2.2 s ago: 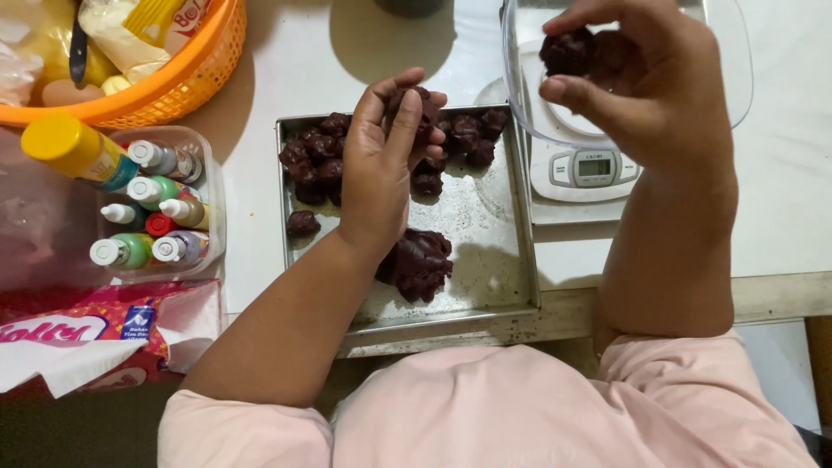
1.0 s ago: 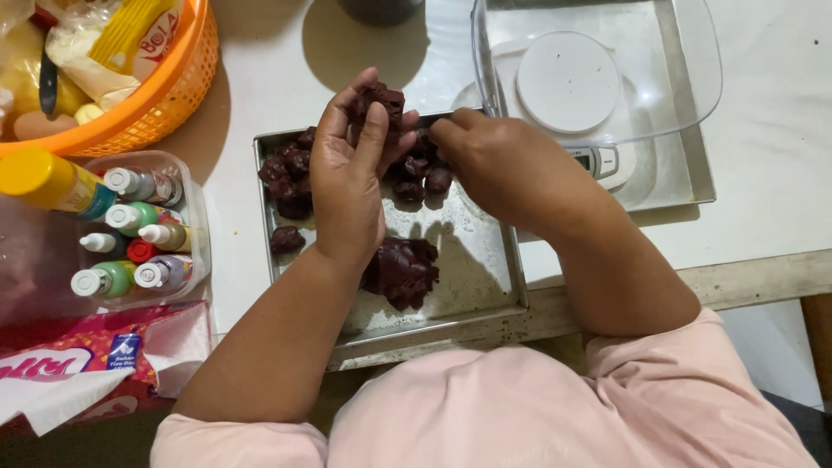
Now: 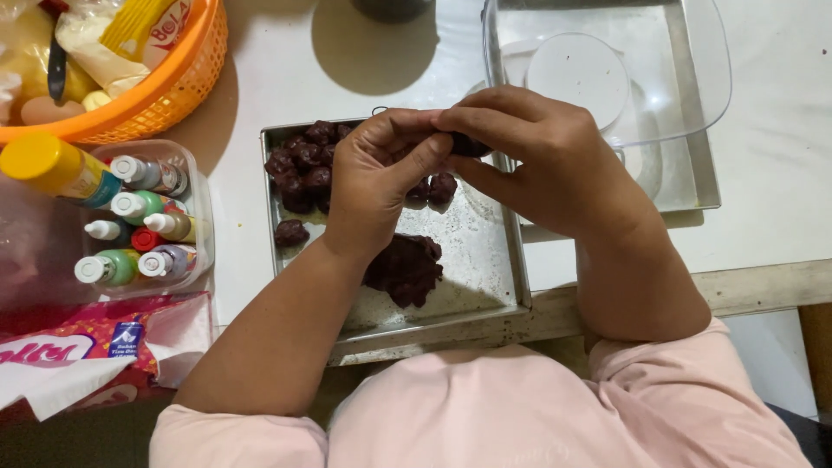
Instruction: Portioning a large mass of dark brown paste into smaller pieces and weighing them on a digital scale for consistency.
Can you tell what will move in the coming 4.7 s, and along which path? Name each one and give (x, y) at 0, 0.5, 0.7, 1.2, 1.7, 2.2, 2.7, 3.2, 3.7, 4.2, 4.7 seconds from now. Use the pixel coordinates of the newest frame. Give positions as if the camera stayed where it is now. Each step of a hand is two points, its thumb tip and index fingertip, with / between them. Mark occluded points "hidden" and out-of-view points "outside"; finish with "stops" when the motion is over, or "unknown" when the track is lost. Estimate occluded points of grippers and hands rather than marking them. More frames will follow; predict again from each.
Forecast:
dark brown paste ball: (471, 143) (481, 123) (501, 92) (594, 53) (465, 130) (460, 142) (486, 119) (658, 24) (654, 25) (607, 62) (549, 87)
left hand: (444, 144)/(443, 122) (438, 140)/(445, 120) (431, 134)/(439, 116) (433, 131)/(439, 110) (441, 136)/(450, 108) (438, 141)/(442, 125) (438, 137)/(444, 126) (432, 130)/(438, 120) stops
right hand: (444, 155)/(439, 117) (460, 134)/(461, 105) (508, 89)/(498, 49) (634, 30)/(575, 17) (462, 146)/(458, 113) (449, 163)/(445, 121) (469, 133)/(466, 103) (628, 38)/(680, 2) (632, 34)/(658, 40) (587, 75)/(598, 56) outside

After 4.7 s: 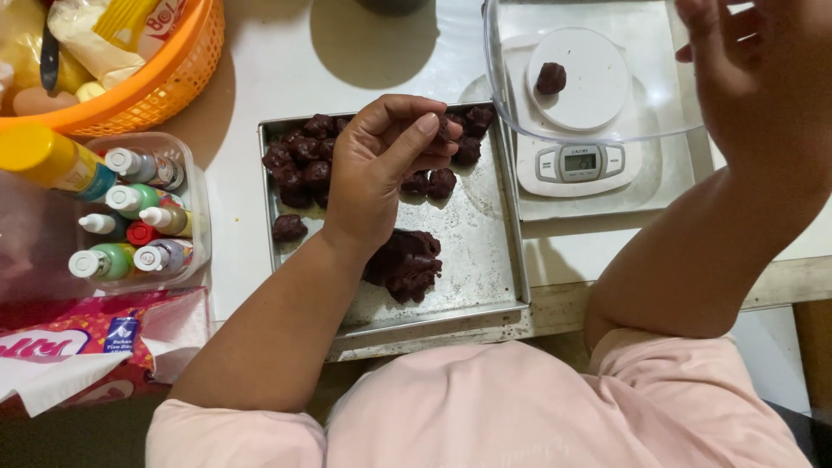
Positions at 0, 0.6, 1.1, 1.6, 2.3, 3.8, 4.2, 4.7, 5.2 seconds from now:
small lump of dark brown paste: (442, 129) (442, 129) (443, 128) (443, 128) (444, 128) (443, 123) (445, 120) (443, 120) (426, 113)
dark brown paste ball: (551, 78) (551, 78) (551, 78) (551, 78) (549, 82) (570, 83) stops
left hand: (432, 121)/(439, 114) (432, 121)/(439, 114) (433, 121)/(440, 113) (434, 122)/(440, 114) (433, 123)/(441, 114) (429, 115)/(454, 101) (437, 120)/(447, 95) (435, 125)/(441, 95) (419, 111)/(429, 89)
right hand: outside outside outside (634, 25)/(613, 21) (567, 77)/(558, 87) (466, 122)/(465, 118) (460, 130)/(451, 128) outside (646, 28)/(629, 19)

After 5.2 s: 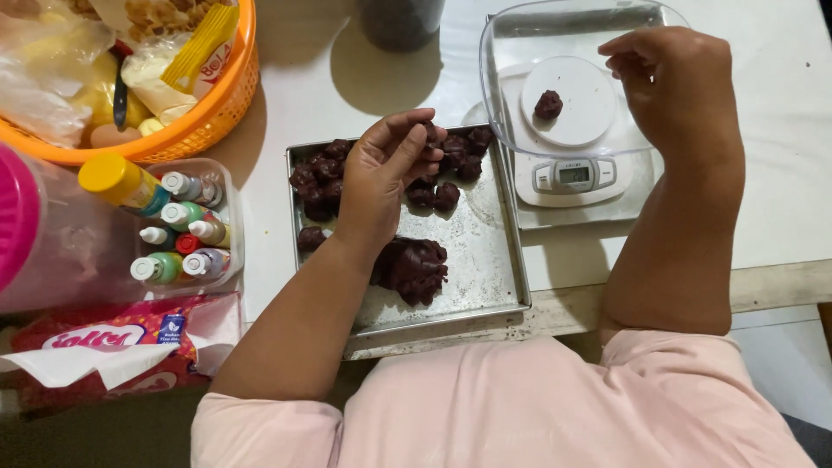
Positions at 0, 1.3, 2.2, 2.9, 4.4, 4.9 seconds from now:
large mass of dark brown paste: (413, 269) (413, 269) (413, 269) (413, 269) (443, 271) (438, 241)
small lump of dark brown paste: (428, 134) (386, 119) (391, 135) hidden hidden hidden
dark brown paste ball: (549, 105) (522, 85) (453, 175) stops
left hand: (422, 133)/(430, 114) (377, 117)/(382, 94) (367, 120)/(396, 111) (446, 298)/(439, 247) (476, 290)/(474, 264) (474, 252)/(463, 227)
right hand: (619, 56)/(603, 50) (530, 94)/(517, 63) (466, 215)/(452, 205) (479, 247)/(471, 238) (481, 233)/(471, 227) (504, 219)/(486, 205)

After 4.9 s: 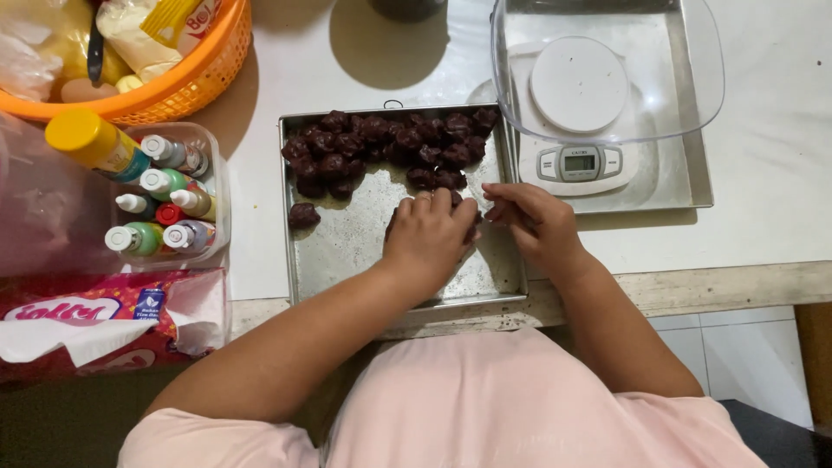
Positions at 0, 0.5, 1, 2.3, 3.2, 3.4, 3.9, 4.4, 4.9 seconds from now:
large mass of dark brown paste: (434, 224) (426, 198) (446, 170) (433, 176) (431, 190) (432, 190) (439, 204) (437, 198) (434, 195)
rough dark brown paste ball: hidden hidden hidden hidden hidden hidden hidden (477, 141) (476, 122)
left hand: (471, 237)/(461, 211) (445, 165)/(440, 158) (438, 116)/(456, 108) (403, 131)/(429, 116) (412, 134)/(447, 130) (414, 129)/(451, 125) (427, 130)/(478, 159) (436, 138)/(456, 131) (432, 138)/(457, 127)
right hand: (504, 203)/(487, 188) (489, 191)/(475, 174) (478, 193)/(477, 186) (449, 167)/(441, 147) (451, 167)/(439, 148) (449, 172)/(439, 139) (476, 198)/(443, 165) (458, 159)/(449, 136) (463, 143)/(453, 118)

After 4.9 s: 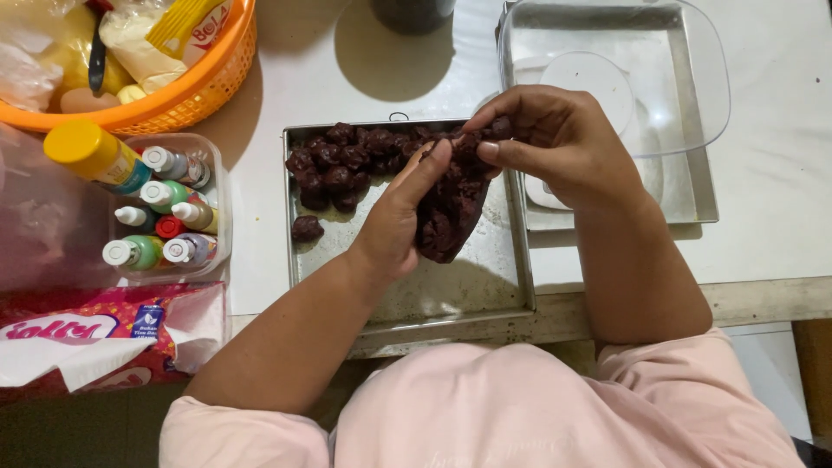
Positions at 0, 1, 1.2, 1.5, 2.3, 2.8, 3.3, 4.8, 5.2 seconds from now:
rough dark brown paste ball: (494, 131) (491, 130) (496, 128) (502, 115) (633, 57) (627, 69) (579, 93) stops
left hand: (450, 147)/(473, 136) (453, 160)/(464, 137) (451, 161)/(462, 146) (450, 162)/(465, 145) (454, 165)/(467, 150) (453, 165)/(466, 150) (455, 165)/(467, 149) (461, 166)/(464, 151) (462, 175)/(448, 148)
right hand: (481, 153)/(471, 128) (483, 148)/(470, 121) (498, 140)/(480, 112) (513, 158)/(498, 85) (591, 79)/(628, 33) (618, 62)/(611, 58) (654, 47)/(639, 24) (500, 182)/(491, 163) (477, 175)/(475, 167)

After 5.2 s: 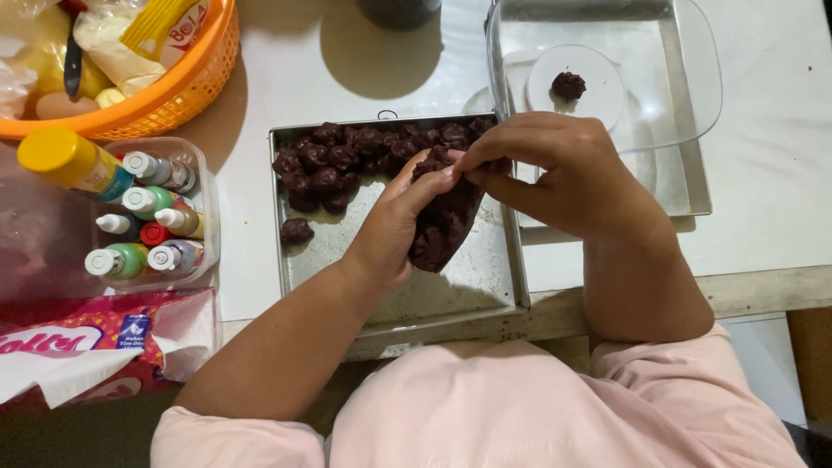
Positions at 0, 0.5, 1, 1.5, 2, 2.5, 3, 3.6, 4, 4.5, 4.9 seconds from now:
tiny bit of dark brown paste: hidden (533, 98) (554, 111) stops
left hand: (452, 174)/(439, 146) (449, 161)/(470, 158) (449, 160)/(467, 156) (448, 160)/(466, 157) (448, 160)/(467, 156) (447, 159)/(466, 154) (440, 158)/(441, 149) (443, 159)/(468, 158) stops
right hand: (467, 175)/(464, 167) (537, 97)/(530, 91) (641, 50)/(628, 23) (612, 67)/(606, 35) (595, 75)/(593, 43) (572, 93)/(572, 52) (468, 182)/(453, 167) (544, 85)/(543, 85) (610, 68)/(600, 61) (613, 63)/(606, 48) (605, 65)/(599, 49)

